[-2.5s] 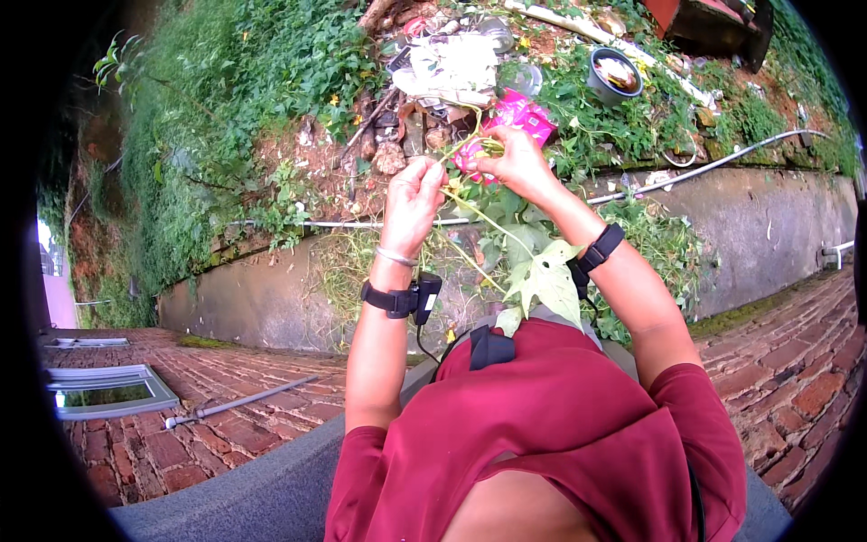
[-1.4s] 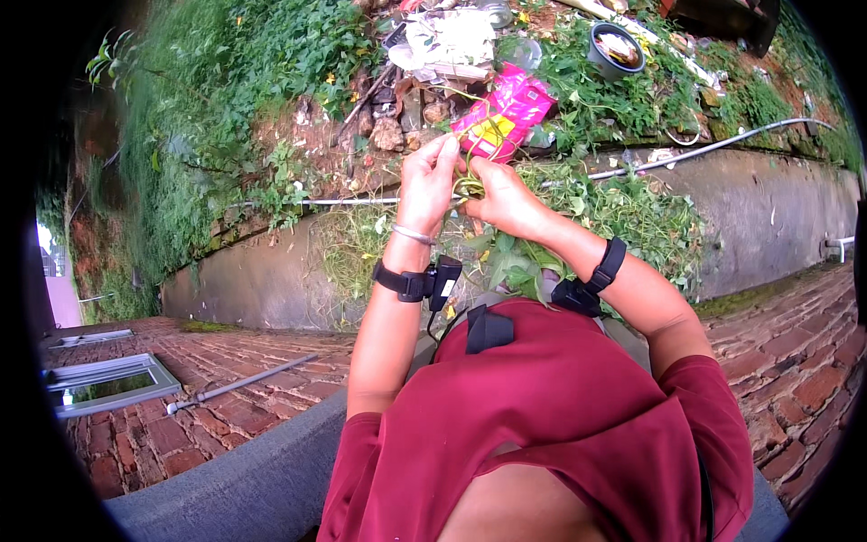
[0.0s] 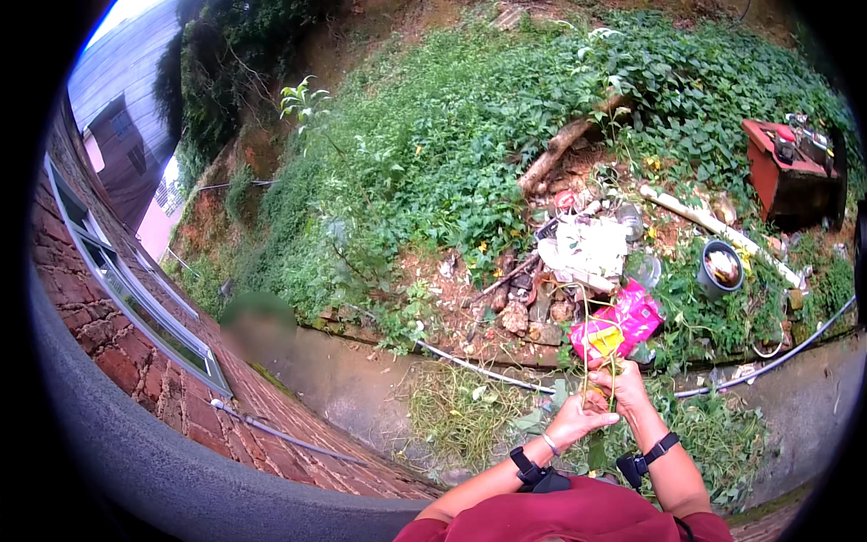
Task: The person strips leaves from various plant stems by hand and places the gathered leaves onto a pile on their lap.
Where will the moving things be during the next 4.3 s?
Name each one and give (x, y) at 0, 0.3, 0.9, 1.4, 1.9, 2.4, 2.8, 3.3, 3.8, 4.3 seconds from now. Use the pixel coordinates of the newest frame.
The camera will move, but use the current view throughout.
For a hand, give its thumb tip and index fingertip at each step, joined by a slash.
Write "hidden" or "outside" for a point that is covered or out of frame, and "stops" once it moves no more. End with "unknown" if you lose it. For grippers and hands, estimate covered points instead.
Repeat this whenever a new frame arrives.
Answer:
long thin green vine stem: (591, 373) (577, 364) (563, 373) (474, 369) (508, 371) (507, 347) (496, 356) (538, 370) (551, 369) (542, 396)
bunch of picked green leaves: (610, 427) (619, 395) (620, 413) (648, 368) (669, 266) (555, 397) (562, 386) (674, 380) (594, 442) (652, 385)
left hand: (612, 411)/(607, 406) (598, 401)/(599, 405) (562, 401)/(567, 411) (452, 350)/(462, 352) (483, 346)/(491, 350) (496, 338)/(511, 339) (525, 363)/(529, 362) (536, 376)/(540, 383) (570, 385)/(573, 388) (550, 410)/(555, 416)
right hand: (593, 377)/(595, 365) (606, 364)/(605, 352) (600, 354)/(599, 361) (646, 317)/(646, 327) (636, 281)/(622, 266) (531, 380)/(529, 362) (532, 354)/(531, 347) (660, 340)/(660, 339) (587, 401)/(578, 396) (653, 338)/(649, 329)

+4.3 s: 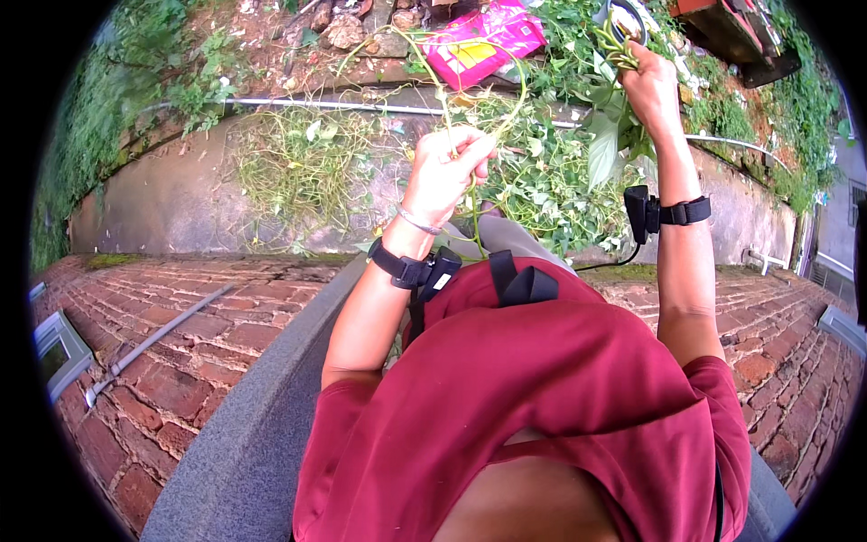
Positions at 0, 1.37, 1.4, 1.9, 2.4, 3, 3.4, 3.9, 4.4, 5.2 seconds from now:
long thin green vine stem: (467, 115) (169, 182) (167, 187) hidden hidden hidden hidden hidden hidden hidden
bunch of picked green leaves: (614, 122) (595, 192) (597, 191) (513, 202) (534, 204) (562, 216) (543, 176) (567, 201) (552, 208) (735, 127)
tangled vine with yellowed leaves: hidden hidden hidden hidden hidden hidden hidden (520, 142) (508, 169) (615, 120)
left hand: (488, 139)/(493, 148) (192, 166)/(193, 185) (198, 162)/(197, 183) (532, 231)/(508, 167) (526, 225)/(519, 179) (519, 222)/(513, 216) (474, 205)/(473, 205) (496, 132)/(498, 138) (505, 139)/(498, 135) (547, 127)/(546, 105)
right hand: (624, 66)/(616, 52) (614, 152)/(605, 148) (615, 153)/(607, 149) (522, 180)/(516, 171) (538, 178)/(531, 187) (590, 200)/(588, 201) (563, 154)/(558, 156) (535, 200)/(533, 194) (517, 233)/(512, 233) (704, 128)/(699, 111)

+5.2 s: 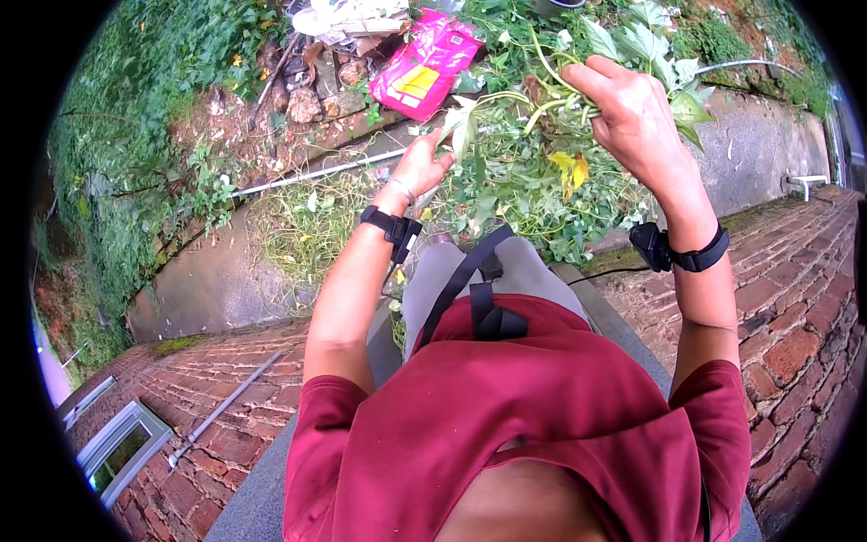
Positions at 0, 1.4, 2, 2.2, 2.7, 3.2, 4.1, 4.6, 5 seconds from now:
bunch of picked green leaves: (648, 75) (504, 199) (603, 139) (611, 139) (606, 160) (611, 171) (525, 196) (596, 127) (715, 153)
tangled vine with yellowed leaves: (508, 135) (452, 123) (490, 109) (476, 164) (467, 157) (414, 122) (339, 126) (437, 153) (300, 198)
left hand: (460, 163)/(458, 136) (439, 128)/(447, 123) (464, 114)/(473, 127) (436, 112)/(453, 114) (420, 106)/(432, 118) (340, 171)/(365, 180) (296, 185)/(321, 166) (427, 150)/(427, 127) (223, 172)/(237, 167)
right hand: (603, 99)/(580, 83) (471, 171)/(465, 160) (551, 122)/(548, 119) (631, 91)/(629, 93) (616, 113)/(620, 109) (578, 157)/(567, 139) (486, 149)/(470, 144) (522, 88)/(515, 69) (721, 89)/(721, 61)

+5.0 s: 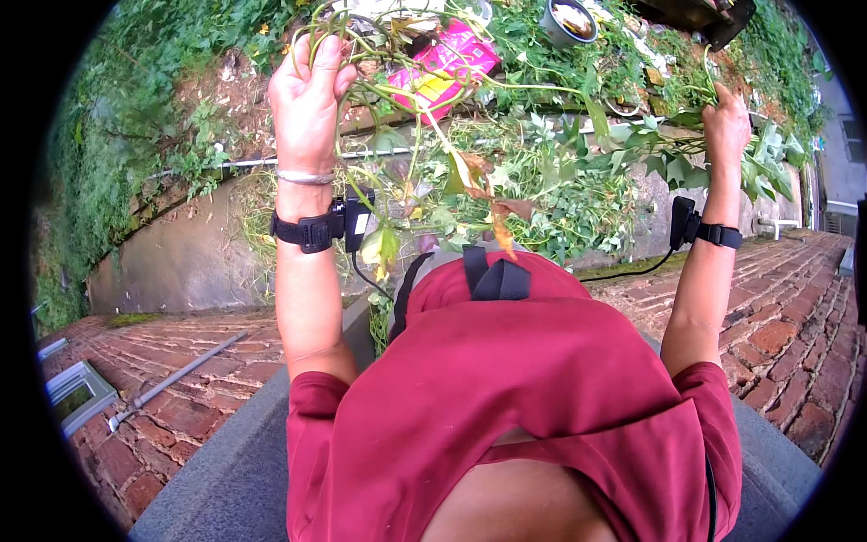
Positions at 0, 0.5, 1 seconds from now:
bunch of picked green leaves: (704, 149) (603, 168) (581, 139)
tangled vine with yellowed leaves: (393, 88) (319, 87) (219, 118)
left hand: (335, 36)/(343, 43) (222, 36)/(242, 39) (78, 164)/(97, 130)
right hand: (711, 100)/(712, 81) (603, 122)/(603, 111) (548, 130)/(526, 113)

